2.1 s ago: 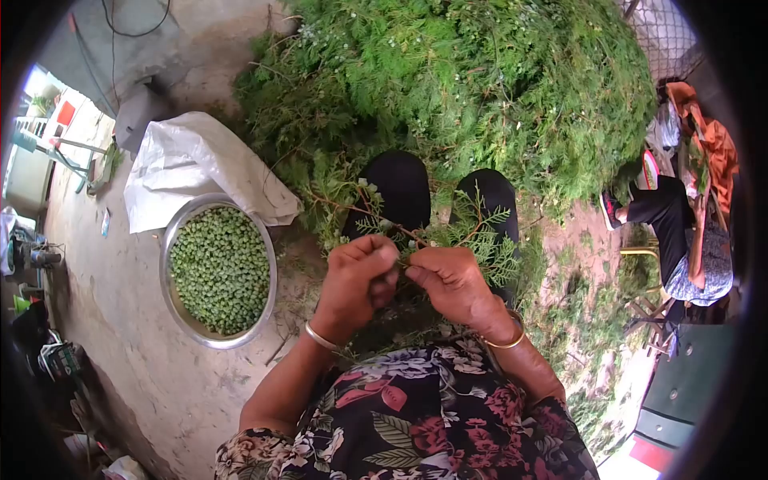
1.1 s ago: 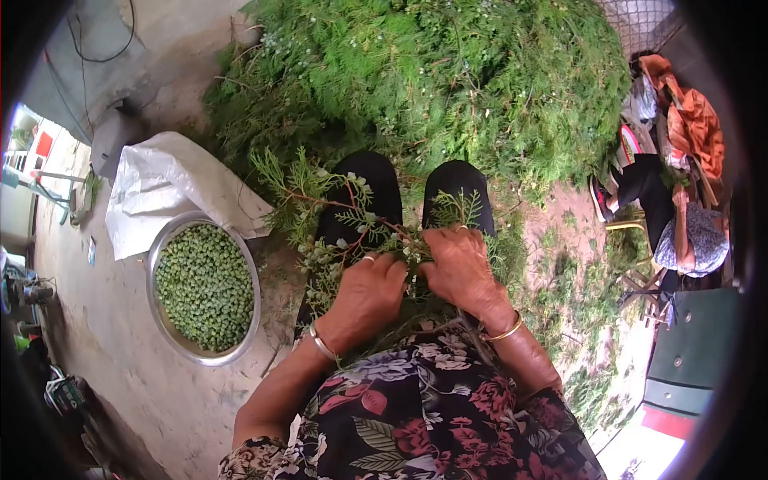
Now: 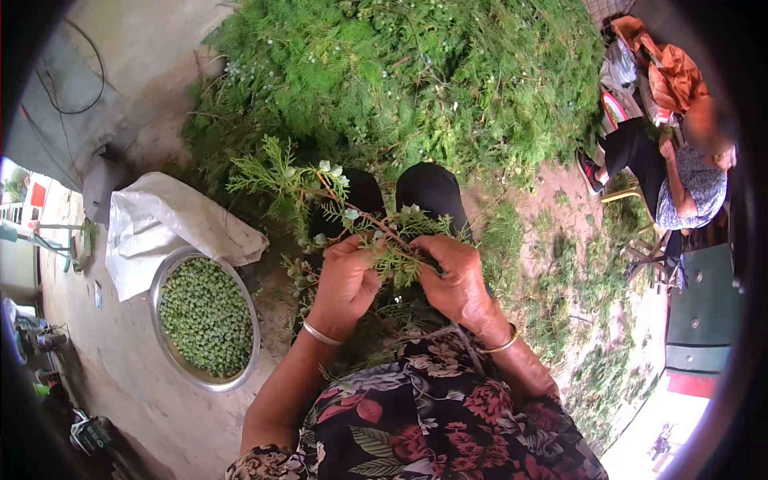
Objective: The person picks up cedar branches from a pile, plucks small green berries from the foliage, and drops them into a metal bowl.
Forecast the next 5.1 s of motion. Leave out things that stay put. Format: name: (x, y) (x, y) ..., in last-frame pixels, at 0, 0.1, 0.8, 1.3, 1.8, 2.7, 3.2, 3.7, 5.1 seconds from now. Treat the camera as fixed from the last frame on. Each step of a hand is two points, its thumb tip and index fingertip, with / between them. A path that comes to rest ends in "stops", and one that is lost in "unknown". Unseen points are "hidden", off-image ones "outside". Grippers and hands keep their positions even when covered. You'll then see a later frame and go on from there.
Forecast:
cedar branch with berries: (372, 228) (374, 226) (378, 224) (368, 225) (359, 228) (376, 253) (374, 254) (372, 253) (369, 266)
handful of green berries: hidden hidden hidden hidden hidden hidden (348, 193) hidden (379, 214)
left hand: (380, 246)/(385, 235) (380, 245)/(383, 234) (390, 242)/(395, 235) (396, 243)/(396, 235) (393, 246)/(390, 236) (387, 213)/(383, 202) (356, 193)/(351, 187) (388, 204)/(383, 197) (380, 223)/(378, 211)
right hand: (420, 264)/(419, 244) (422, 265)/(421, 244) (406, 220)/(421, 234) (401, 210)/(399, 223) (389, 218)/(397, 226) (396, 226)/(402, 233) (395, 230)/(403, 238) (391, 236)/(399, 239) (396, 255)/(398, 249)

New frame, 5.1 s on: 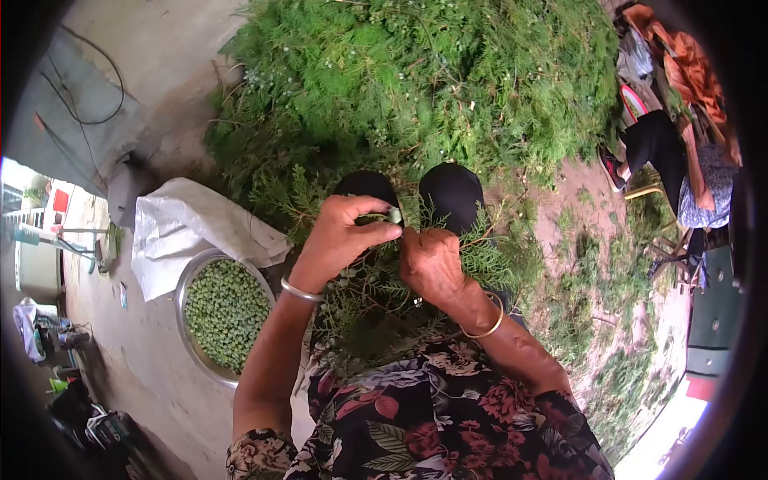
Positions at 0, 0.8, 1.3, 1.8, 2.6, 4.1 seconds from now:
cedar branch with berries: (384, 266) (371, 264) (352, 263) (355, 263) (350, 257) (355, 261)
handful of green berries: (392, 216) (286, 213) hidden hidden hidden hidden
left hand: (393, 224)/(391, 212) (281, 186)/(288, 190) (233, 303)/(225, 288) (333, 249)/(330, 249) (350, 273)/(338, 267) (294, 211)/(337, 227)
right hand: (411, 256)/(413, 250) (416, 246)/(422, 250) (405, 230)/(424, 240) (401, 238)/(415, 249) (391, 236)/(402, 226) (360, 251)/(365, 255)

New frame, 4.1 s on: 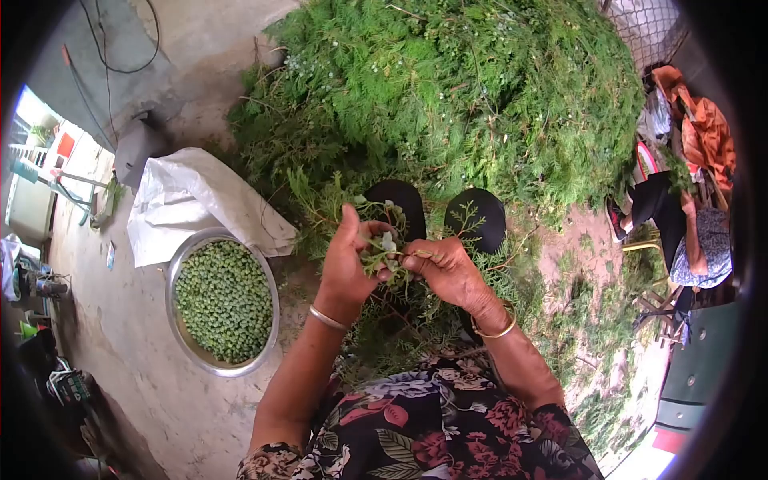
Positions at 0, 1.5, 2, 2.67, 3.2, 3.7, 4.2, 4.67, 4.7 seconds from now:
cedar branch with berries: (398, 266) (399, 273) (421, 263) (466, 269) (427, 267) (382, 262) (399, 258) (406, 255) (407, 255)
left hand: (345, 206)/(385, 230) (388, 236)/(398, 239) (389, 263)/(386, 267) (415, 278)/(409, 271) (270, 277)/(278, 270) (256, 255)/(243, 241) (397, 255)/(393, 251) stops
right hand: (405, 258)/(408, 262) (413, 255)/(410, 258) (411, 261)/(407, 261) (405, 260)/(410, 264) (410, 303)/(399, 282) (424, 287)/(408, 269) (410, 240)/(416, 236) (434, 215)/(425, 220) (432, 221)/(422, 224)

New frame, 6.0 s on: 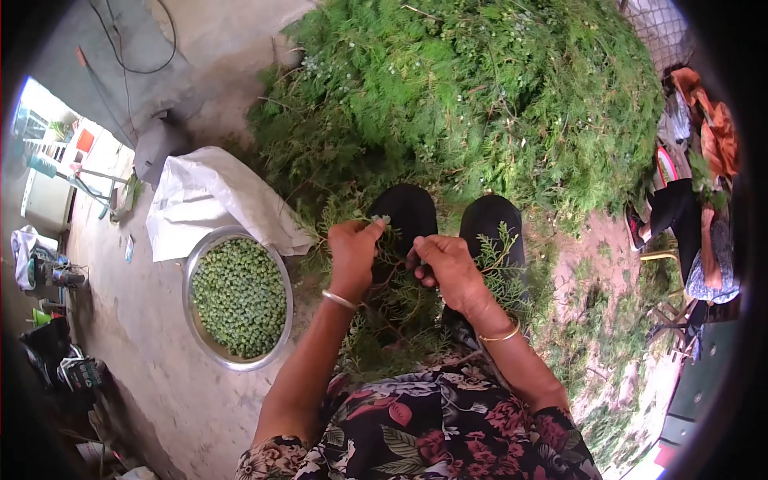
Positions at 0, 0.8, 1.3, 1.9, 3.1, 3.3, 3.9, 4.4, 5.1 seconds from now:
cedar branch with berries: (396, 274) (405, 274) (414, 268) (418, 260) (442, 265) (442, 265) (442, 265) (398, 279) (480, 280)
handful of green berries: hidden hidden hidden (475, 214) hidden hidden (324, 330) hidden hidden
left hand: (380, 223)/(378, 236) (403, 244)/(393, 257) (405, 244)/(401, 254) (410, 243)/(406, 251) (403, 250)/(395, 237) (382, 293)/(378, 274) (311, 314)/(322, 307) (271, 305)/(257, 281) (439, 313)/(452, 292)
right hand: (418, 239)/(413, 259) (404, 247)/(412, 231) (422, 228)/(417, 232) (476, 196)/(469, 192) (359, 316)/(367, 282) (326, 345)/(336, 293) (373, 322)/(372, 267) (450, 270)/(436, 245) (521, 216)/(523, 215)

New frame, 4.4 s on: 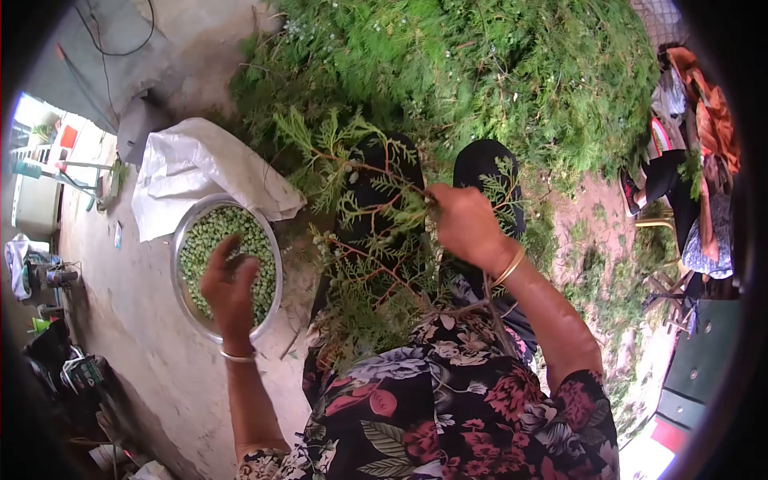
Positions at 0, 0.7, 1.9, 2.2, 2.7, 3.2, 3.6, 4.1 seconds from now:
cedar branch with berries: (390, 228) (480, 226) (441, 230) (442, 228) (439, 245) (428, 249) stops
left hand: (254, 262)/(238, 238) (437, 263)/(450, 239) (432, 256)/(434, 234) (448, 236)/(435, 190) (437, 246)/(436, 225) (413, 242)/(411, 236) (425, 235)/(425, 234) (364, 212)/(363, 204)
right hand: (447, 216)/(430, 190) (519, 159)/(521, 159) (456, 219)/(448, 220) (447, 240)/(444, 234) (449, 249)/(441, 240) (448, 257)/(437, 242) (452, 253)/(440, 240) (458, 257)/(446, 248)

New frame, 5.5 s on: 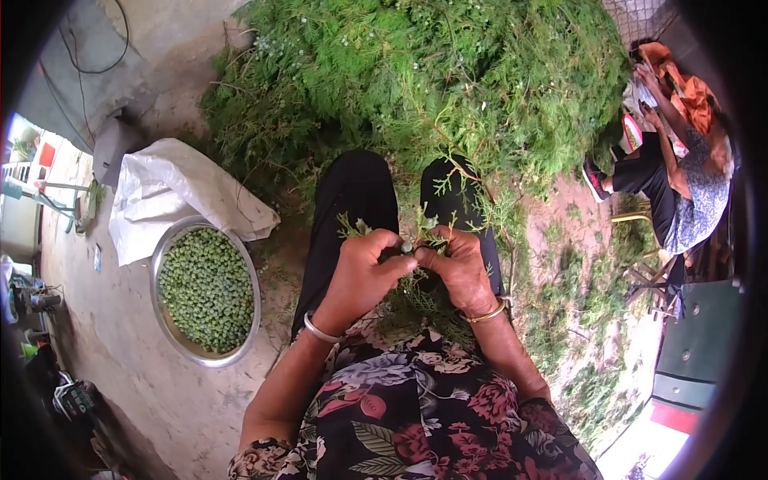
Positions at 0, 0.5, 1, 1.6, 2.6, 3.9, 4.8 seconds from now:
cedar branch with berries: (414, 262) (414, 263) (410, 270) (403, 276) (397, 278) (421, 256) (409, 248)
handful of green berries: hidden hidden hidden (292, 229) (336, 256) hidden hidden
left hand: (409, 258)/(404, 252) (400, 245)/(399, 230) (402, 258)/(396, 259) (279, 222)/(295, 212) (341, 223)/(352, 220) (421, 263)/(418, 257) (187, 307)/(165, 290)
right hand: (417, 251)/(413, 243) (416, 260)/(410, 252) (410, 266)/(407, 257) (415, 268)/(414, 259) (414, 275)/(413, 265) (428, 260)/(425, 246) (439, 233)/(463, 182)

